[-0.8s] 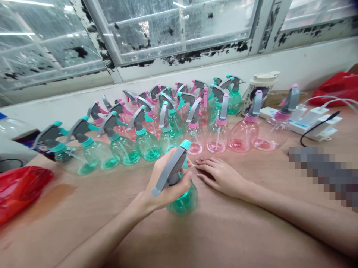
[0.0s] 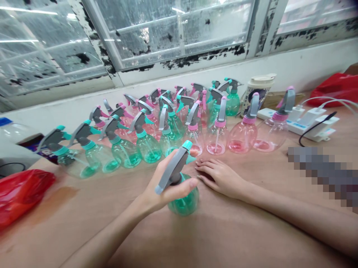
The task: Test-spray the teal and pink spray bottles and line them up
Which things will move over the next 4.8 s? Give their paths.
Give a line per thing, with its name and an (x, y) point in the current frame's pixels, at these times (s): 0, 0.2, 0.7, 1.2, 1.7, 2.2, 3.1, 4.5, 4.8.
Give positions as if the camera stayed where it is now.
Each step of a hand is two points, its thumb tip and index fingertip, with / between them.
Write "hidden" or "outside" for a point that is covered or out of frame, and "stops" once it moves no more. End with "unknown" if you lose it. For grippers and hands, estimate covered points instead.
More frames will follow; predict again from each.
teal spray bottle: (181, 188) (181, 189) (181, 189) (180, 190) (163, 197) (85, 224) (47, 182) (47, 166) (47, 166)
teal spray bottle: (72, 156) (72, 156) (72, 156) (72, 156) (72, 156) (72, 156) (72, 156) (68, 169) (62, 204)
left hand: (199, 179)/(198, 157) (199, 177)/(196, 164) (195, 172)/(194, 167) (194, 184)/(191, 158) (169, 202)/(165, 182) (81, 227)/(84, 210) (38, 180)/(38, 175) (78, 168)/(63, 166) (75, 197)/(55, 196)
right hand: (200, 177)/(195, 172) (200, 176)/(194, 172) (200, 176)/(194, 172) (200, 177)/(195, 172) (202, 177)/(197, 172) (183, 198)/(178, 191) (138, 220)/(132, 212) (97, 216)/(85, 211) (97, 234)/(95, 201)

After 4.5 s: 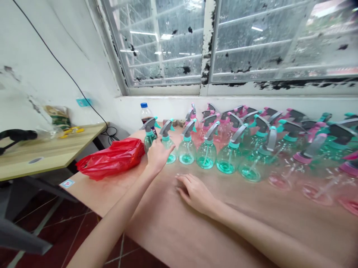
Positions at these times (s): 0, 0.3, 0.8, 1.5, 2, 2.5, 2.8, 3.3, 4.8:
teal spray bottle: (168, 144) (171, 167) (249, 203) (285, 221) (307, 209) (305, 206) (300, 205) (297, 203) (298, 205)
left hand: (174, 145)/(163, 140) (178, 167)/(163, 159) (264, 217)/(235, 196) (306, 207)/(313, 188) (311, 195)/(321, 182) (306, 192)/(309, 194) (301, 191)/(310, 187) (303, 188)/(307, 171) (300, 189)/(306, 178)
right hand: (181, 189)/(174, 180) (185, 204)/(189, 177) (239, 232)/(247, 190) (284, 265)/(271, 198) (300, 237)/(275, 198) (294, 238)/(273, 199) (292, 232)/(274, 198) (292, 229)/(274, 197) (291, 223)/(274, 198)

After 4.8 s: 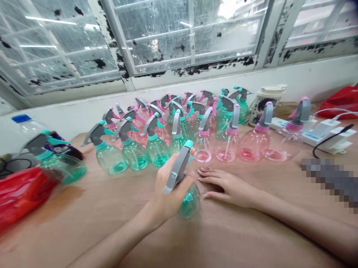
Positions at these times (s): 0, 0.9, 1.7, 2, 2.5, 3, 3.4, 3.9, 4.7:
left hand: (191, 171)/(195, 159) (190, 172)/(192, 168) (191, 172)/(195, 162) (190, 172)/(194, 164) (194, 174)/(194, 171) (195, 170)/(196, 160) (195, 170)/(195, 157) (196, 171)/(195, 166) (200, 177)/(194, 153)

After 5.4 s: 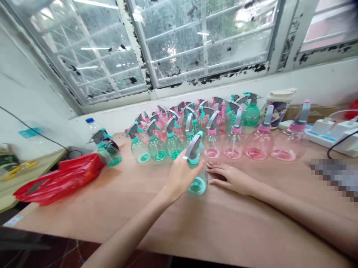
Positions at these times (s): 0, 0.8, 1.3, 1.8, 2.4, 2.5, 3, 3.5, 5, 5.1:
teal spray bottle: (196, 171) (115, 167) (123, 155) (125, 152) (122, 147) stops
teal spray bottle: (139, 146) (139, 146) (139, 146) (139, 151) (134, 164) (135, 171) (176, 189) (194, 186) (200, 171) (201, 170)
left hand: (201, 161)/(196, 159) (114, 157)/(111, 157) (124, 147)/(120, 144) (124, 146)/(117, 143) (120, 171)/(118, 164) (127, 172)/(123, 161) (184, 172)/(181, 155) (203, 164)/(205, 153) (206, 158)/(209, 151) (206, 158)/(210, 151)
right hand: (211, 183)/(204, 171) (165, 166)/(167, 164) (132, 153)/(137, 142) (132, 151)/(137, 146) (127, 167)/(132, 155) (129, 174)/(135, 161) (167, 200)/(175, 177) (219, 183)/(215, 172) (216, 176)/(210, 168) (216, 176)/(210, 168)

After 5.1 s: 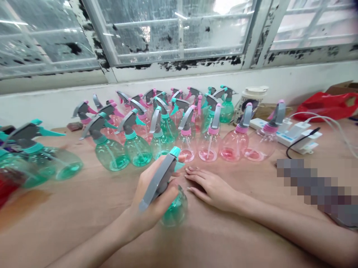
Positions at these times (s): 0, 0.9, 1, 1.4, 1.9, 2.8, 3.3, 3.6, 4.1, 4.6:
left hand: (178, 179)/(183, 168) (174, 184)/(177, 180) (175, 186)/(183, 172) (176, 186)/(188, 165) (174, 185)/(177, 180) (175, 186)/(179, 177) (175, 185)/(170, 183) (175, 179)/(176, 177) (175, 180)/(171, 181) (176, 180)/(174, 180)

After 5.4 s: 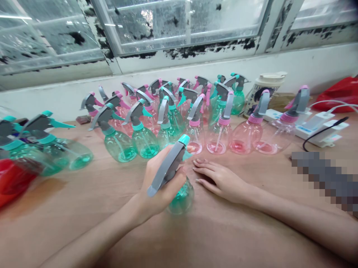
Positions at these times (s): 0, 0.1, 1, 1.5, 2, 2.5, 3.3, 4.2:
teal spray bottle: (177, 185) (177, 185) (162, 204) (154, 213) (69, 193) (75, 167) (82, 154) (36, 173)
teal spray bottle: (118, 139) (118, 139) (118, 139) (118, 139) (118, 139) (118, 139) (117, 158) (154, 229)
right hand: (199, 181)/(191, 171) (199, 181)/(191, 171) (198, 181)/(191, 172) (198, 180)/(192, 172) (154, 169)/(157, 165) (100, 146)/(121, 135) (95, 157)/(117, 148) (133, 257)/(147, 208)

